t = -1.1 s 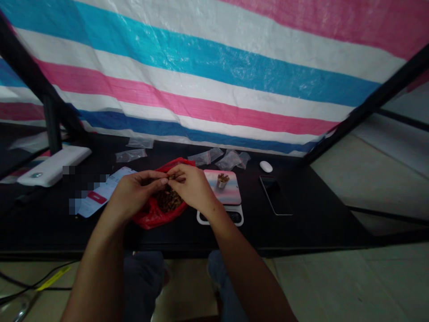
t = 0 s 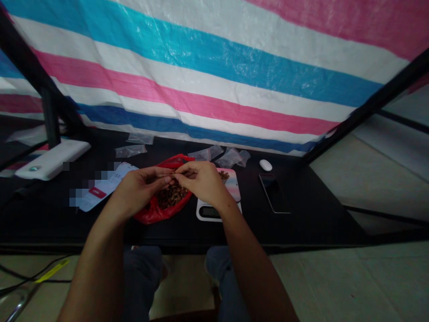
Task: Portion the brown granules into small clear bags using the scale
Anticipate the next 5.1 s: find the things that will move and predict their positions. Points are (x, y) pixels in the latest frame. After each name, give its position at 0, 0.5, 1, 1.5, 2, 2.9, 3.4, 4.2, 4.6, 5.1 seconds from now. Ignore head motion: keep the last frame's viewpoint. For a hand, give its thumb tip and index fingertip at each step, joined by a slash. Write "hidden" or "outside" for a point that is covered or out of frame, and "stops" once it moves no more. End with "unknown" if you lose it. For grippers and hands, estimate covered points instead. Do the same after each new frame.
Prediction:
left hand: (179, 179)/(177, 177) (164, 180)/(167, 178) (165, 180)/(171, 179) (165, 180)/(171, 179) (172, 181)/(172, 184) (219, 169)/(222, 170) (223, 173)/(227, 171) (197, 165)/(202, 162) (183, 166)/(187, 168) (183, 169)/(185, 170)
right hand: (174, 177)/(170, 178) (229, 170)/(225, 172) (227, 173)/(221, 176) (224, 174)/(223, 172) (225, 172)/(220, 170) (238, 193)/(236, 197) (229, 169)/(223, 172) (229, 159)/(223, 161) (214, 163)/(212, 167) (230, 169)/(227, 171)

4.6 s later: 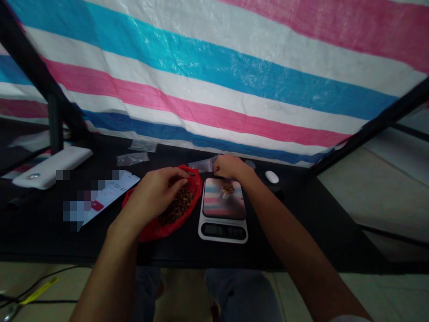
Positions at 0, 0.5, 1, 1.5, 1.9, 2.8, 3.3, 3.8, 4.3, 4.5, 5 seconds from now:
small clear plastic bag: (200, 165) (200, 165) (200, 165) (200, 165) (200, 165) (205, 143) (198, 189) (205, 193) stops
left hand: (186, 178)/(190, 179) (186, 182)/(188, 182) (190, 183)/(192, 183) (192, 186)/(193, 185) (197, 185)/(198, 183) (219, 150)/(216, 136) (208, 196)/(206, 171) (212, 204)/(213, 175) (217, 206)/(217, 178) (218, 207)/(218, 179) (218, 203)/(218, 173)
right hand: (218, 173)/(216, 177) (236, 183)/(233, 185) (231, 186)/(228, 189) (231, 187)/(225, 190) (237, 181)/(231, 183) (240, 195)/(236, 184) (225, 197)/(224, 187) (222, 199)/(216, 189) (219, 204)/(215, 191) (220, 203)/(215, 195) (217, 193)/(207, 186)

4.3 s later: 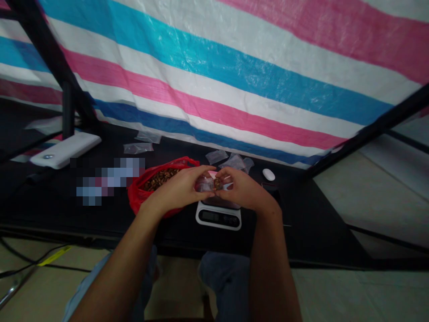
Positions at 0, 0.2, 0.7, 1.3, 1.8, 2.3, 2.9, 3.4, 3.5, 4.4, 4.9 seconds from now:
small clear plastic bag: (205, 184) (205, 184) (203, 183) (202, 180) (206, 143) (203, 150) (199, 159) stops
left hand: (215, 194)/(216, 170) (215, 195)/(217, 171) (216, 191)/(217, 165) (209, 189)/(212, 169) (208, 139)/(211, 133) (208, 158)/(211, 152) (191, 152)/(192, 155) (175, 190)/(181, 183) (173, 189)/(179, 184) (166, 182)/(174, 184) (171, 192)/(179, 186)
right hand: (216, 193)/(213, 181) (217, 193)/(213, 185) (215, 182)/(206, 175) (220, 185)/(212, 166) (225, 191)/(222, 179) (178, 193)/(173, 187) (176, 198)/(169, 196) (175, 196)/(170, 197) (176, 194)/(171, 196) (180, 187)/(174, 188) (185, 181)/(180, 181)

